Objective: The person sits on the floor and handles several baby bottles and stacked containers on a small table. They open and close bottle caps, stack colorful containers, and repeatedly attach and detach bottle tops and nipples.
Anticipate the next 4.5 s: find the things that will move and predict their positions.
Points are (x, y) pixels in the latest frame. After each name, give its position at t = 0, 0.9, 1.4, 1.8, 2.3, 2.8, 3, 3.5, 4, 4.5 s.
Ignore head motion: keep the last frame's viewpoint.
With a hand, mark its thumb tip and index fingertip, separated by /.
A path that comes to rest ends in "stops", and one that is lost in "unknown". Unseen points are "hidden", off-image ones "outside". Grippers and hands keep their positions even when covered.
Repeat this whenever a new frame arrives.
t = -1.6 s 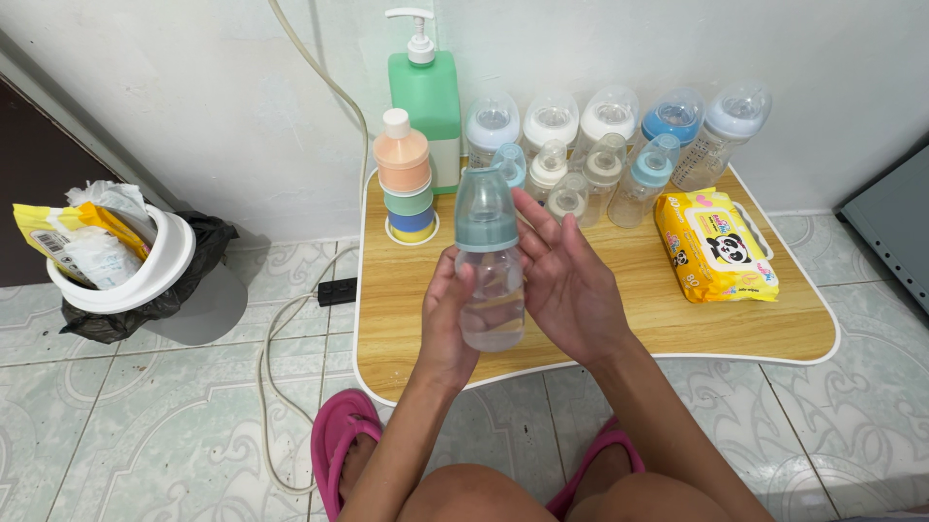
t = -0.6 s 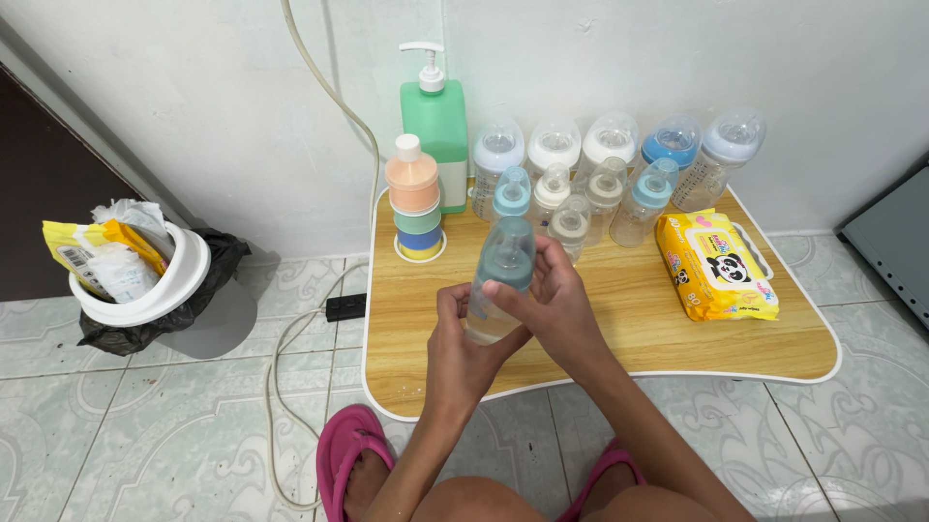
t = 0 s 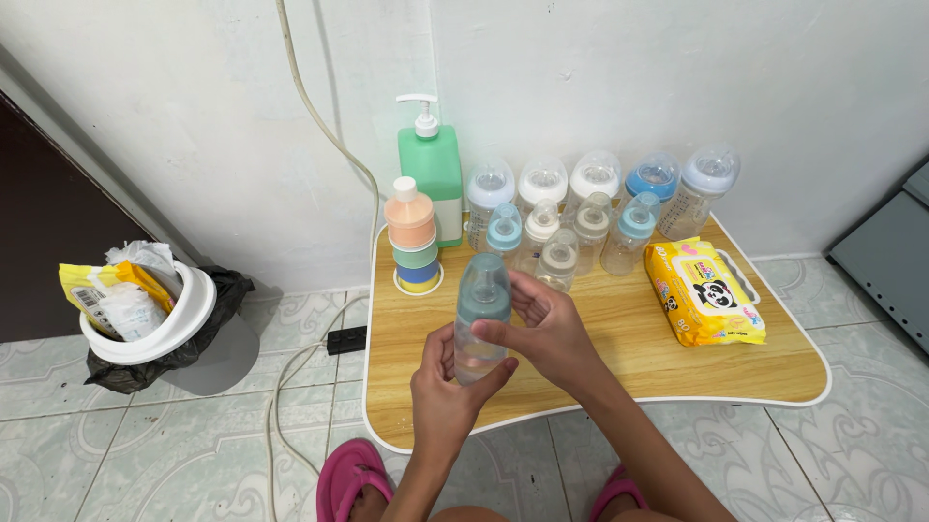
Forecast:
clear baby bottle body (teal set): (479, 349) (486, 354) (498, 355) (513, 364) (493, 355) (491, 355) (490, 350) (472, 358) stops
teal bottle top with cap: (483, 290) (492, 293) (500, 298) (530, 276) (569, 262) (566, 271) (552, 272) (491, 296) (492, 296) (487, 305)
left hand: (513, 363)/(472, 328) (518, 367)/(476, 322) (520, 382)/(501, 328) (529, 404)/(516, 342) (523, 382)/(480, 325) (523, 383)/(479, 326) (520, 380)/(478, 323) (503, 377)/(468, 323) stops
right hand: (482, 330)/(486, 272) (486, 331)/(485, 285) (507, 325)/(499, 264) (559, 297)/(532, 242) (604, 256)/(553, 257) (597, 263)/(551, 265) (565, 283)/(571, 230) (499, 336)/(472, 263) (461, 330)/(527, 264) (462, 339)/(458, 240)

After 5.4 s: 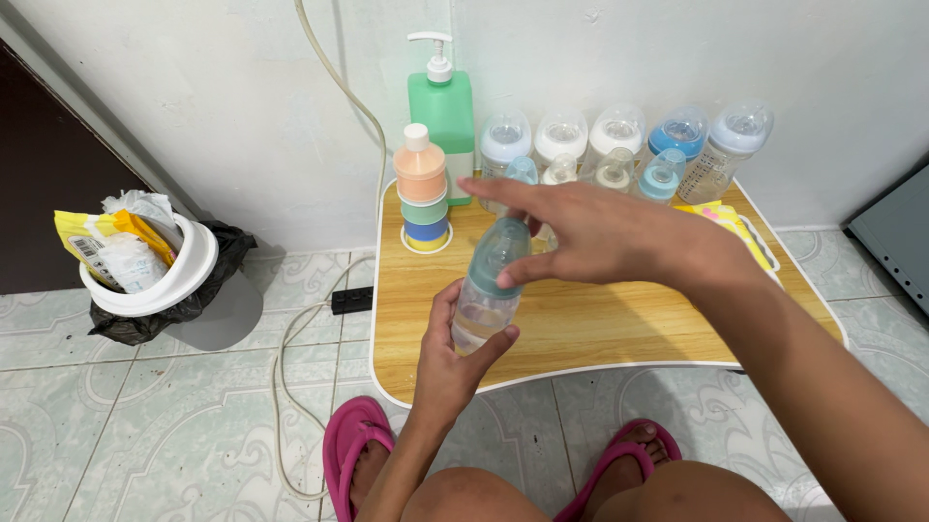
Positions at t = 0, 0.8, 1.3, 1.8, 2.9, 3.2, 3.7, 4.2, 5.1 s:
clear baby bottle body (teal set): (483, 315) (483, 316) (484, 316) (482, 316) (465, 310) (465, 308) (476, 315) (459, 312) (463, 301)
teal bottle top with cap: (499, 257) (497, 257) (497, 254) (490, 254) (478, 252) (481, 250) (479, 252) (465, 259) (471, 244)
left hand: (515, 330)/(475, 280) (513, 331)/(475, 283) (513, 331)/(478, 283) (508, 330)/(478, 283) (501, 317)/(453, 276) (498, 316)/(448, 277) (506, 329)/(469, 283) (495, 318)/(445, 278) (498, 310)/(447, 275)
right hand: (498, 282)/(463, 181) (508, 290)/(480, 184) (499, 301)/(480, 195) (501, 296)/(484, 214) (449, 295)/(484, 214) (451, 293)/(483, 211) (479, 299)/(481, 217) (475, 312)/(472, 238) (468, 288)/(476, 234)

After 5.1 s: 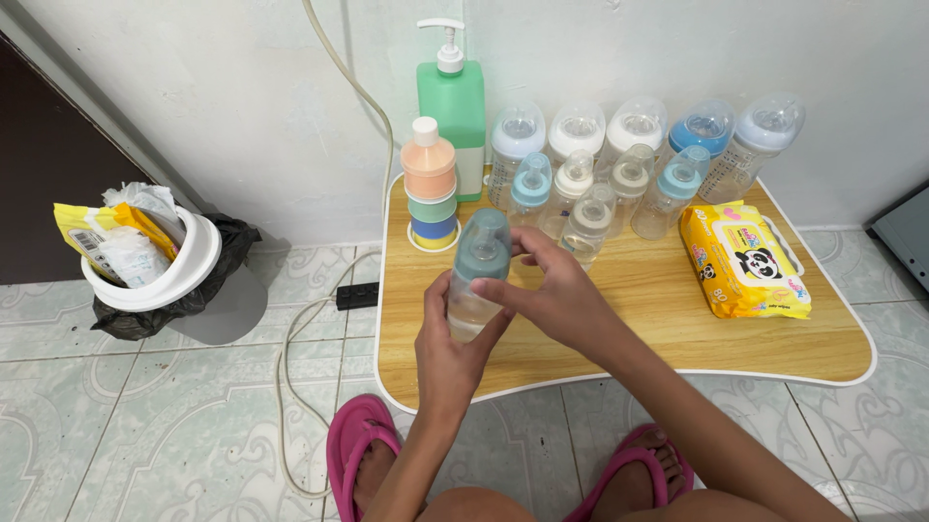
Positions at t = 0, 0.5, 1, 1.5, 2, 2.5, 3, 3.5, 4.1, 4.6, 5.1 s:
clear baby bottle body (teal set): (473, 303) (478, 307) (475, 299) (473, 300) (478, 304) (480, 302) (483, 303) (481, 302) (482, 299) (476, 269) (476, 269)
teal bottle top with cap: (483, 245) (482, 254) (481, 255) (479, 260) (488, 266) (491, 265) (486, 268) (487, 266) (490, 261) (478, 231) (478, 231)
clear baby bottle body (white set): (582, 242) (582, 242) (582, 242) (582, 242) (582, 242) (582, 242) (582, 242) (582, 242) (582, 242) (579, 243) (589, 265)
white nipple ring: (592, 213) (592, 213) (592, 213) (592, 213) (592, 213) (592, 213) (592, 213) (592, 213) (592, 213) (587, 214) (583, 232)
clear bottle cap: (597, 200) (597, 200) (597, 200) (597, 200) (597, 200) (597, 200) (597, 200) (597, 200) (597, 200) (591, 201) (581, 217)
left hand: (510, 314)/(457, 276) (511, 318)/(468, 277) (502, 315)/(464, 269) (502, 314)/(475, 269) (502, 319)/(476, 273) (502, 319)/(477, 273) (505, 315)/(474, 272) (504, 317)/(474, 273) (498, 310)/(470, 268) (500, 287)/(426, 237) (605, 234)/(549, 179)
right hand: (479, 292)/(488, 234) (475, 295)/(491, 218) (462, 303)/(482, 215) (480, 295)/(485, 216) (481, 308)/(490, 219) (482, 303)/(488, 229) (511, 293)/(518, 227) (479, 307)/(500, 249) (478, 303)/(506, 245) (567, 252)/(609, 212) (566, 277)/(587, 234)

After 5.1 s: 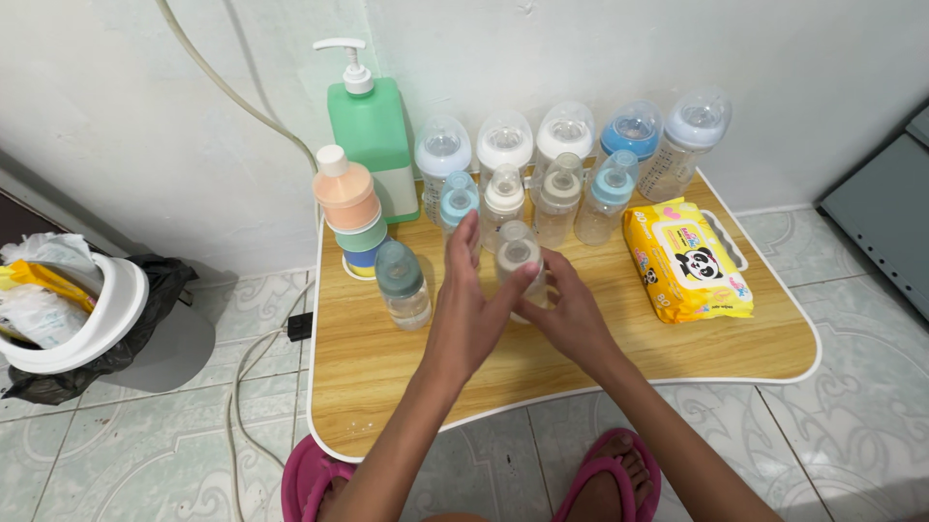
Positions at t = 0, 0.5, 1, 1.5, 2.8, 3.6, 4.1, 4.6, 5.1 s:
clear baby bottle body (white set): (524, 293) (520, 318) (519, 338) (521, 344) (536, 363) (546, 378) (545, 359) (552, 348) (545, 355)
white nipple ring: (518, 257) (511, 282) (515, 307) (548, 305) (512, 320) (532, 321) (529, 321) (550, 313) (526, 333)
clear bottle cap: (515, 241) (507, 263) (481, 266) (470, 285) (495, 303) (525, 293) (520, 293) (547, 287) (520, 309)
left hand: (532, 263)/(470, 208) (525, 260)/(503, 247) (509, 256)/(478, 231) (433, 259)/(481, 245) (514, 291)/(519, 280) (542, 310)/(538, 279) (557, 333)/(535, 286) (546, 317)/(496, 236) (566, 346)/(508, 270)
right hand: (510, 302)/(530, 254) (507, 338)/(518, 276) (499, 352)/(516, 288) (531, 348)/(539, 294) (518, 368)/(521, 313) (549, 352)/(525, 335) (525, 368)/(530, 312) (526, 357)/(542, 301) (510, 376)/(532, 307)

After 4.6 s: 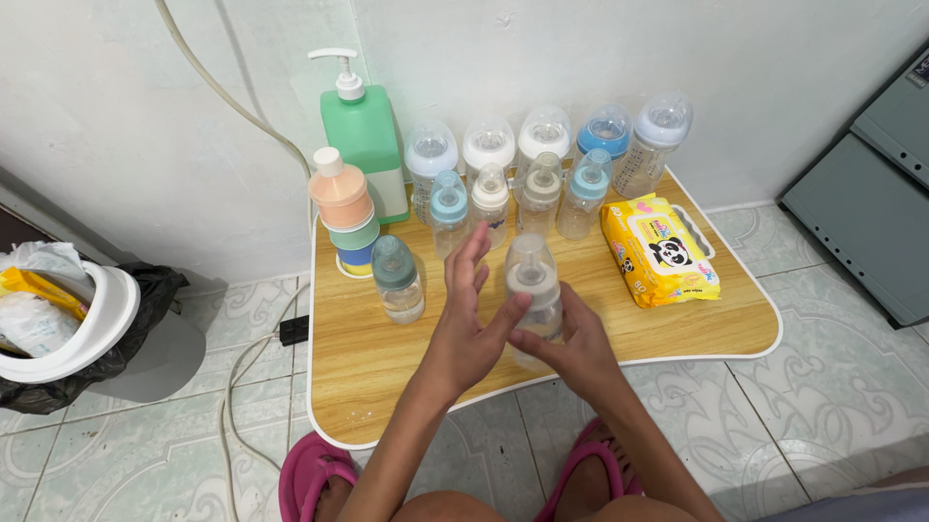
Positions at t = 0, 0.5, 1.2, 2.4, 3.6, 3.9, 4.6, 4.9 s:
clear baby bottle body (white set): (536, 326) (529, 332) (526, 298) (524, 303) (537, 303) (519, 313) (514, 311) (503, 312)
white nipple ring: (531, 280) (513, 296) (442, 263) (433, 268) (435, 268) (444, 262) (479, 274) (473, 276)
clear bottle cap: (528, 257) (507, 274) (408, 259) (401, 259) (403, 254) (408, 251) (456, 250) (452, 251)
left hand: (529, 294)/(483, 222) (548, 318)/(494, 253) (434, 257)/(423, 241) (399, 262)/(426, 253) (395, 266)/(422, 239) (428, 267)/(420, 232) (502, 297)/(444, 222) (491, 289)/(448, 227)
right hand: (512, 336)/(525, 286) (498, 353)/(517, 291) (496, 336)/(524, 258) (496, 343)/(521, 259) (585, 292)/(507, 247) (542, 322)/(502, 255) (478, 346)/(538, 228) (475, 350)/(534, 235)

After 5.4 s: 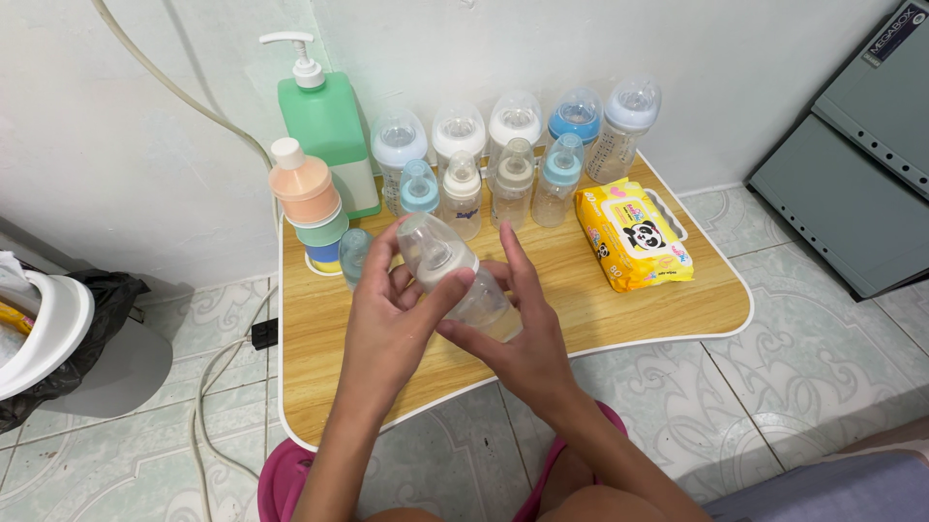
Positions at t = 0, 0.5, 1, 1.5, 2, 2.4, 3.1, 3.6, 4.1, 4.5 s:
clear baby bottle body (white set): (480, 304) (495, 304) (480, 327) (475, 329) (447, 301) (412, 281) (427, 260) stops
white nipple ring: (446, 265) (474, 255) (443, 278) (451, 280) (452, 262) (428, 251) stops
clear bottle cap: (424, 241) (463, 221) (424, 249) (436, 249) (451, 242) (427, 237) stops
small baby bottle with light blue top: (557, 180) (557, 180) (557, 180) (557, 180) (557, 180) (557, 180) (557, 180) (557, 180) (563, 176) (551, 202)
left hand: (463, 279)/(424, 221) (414, 257)/(344, 196) (476, 299)/(387, 203) (470, 310)/(447, 248) (385, 273)/(332, 211) (400, 299)/(318, 220) (396, 258)/(292, 188) (524, 198)/(482, 120) (556, 201)/(525, 136) (573, 247)/(500, 179)
right hand: (444, 333)/(508, 226) (469, 315)/(529, 222) (453, 338)/(508, 232) (461, 337)/(496, 243) (441, 312)/(453, 260) (418, 287)/(430, 243) (467, 253)/(479, 214) (574, 159)/(592, 124) (559, 168)/(581, 128) (577, 164)/(569, 131)

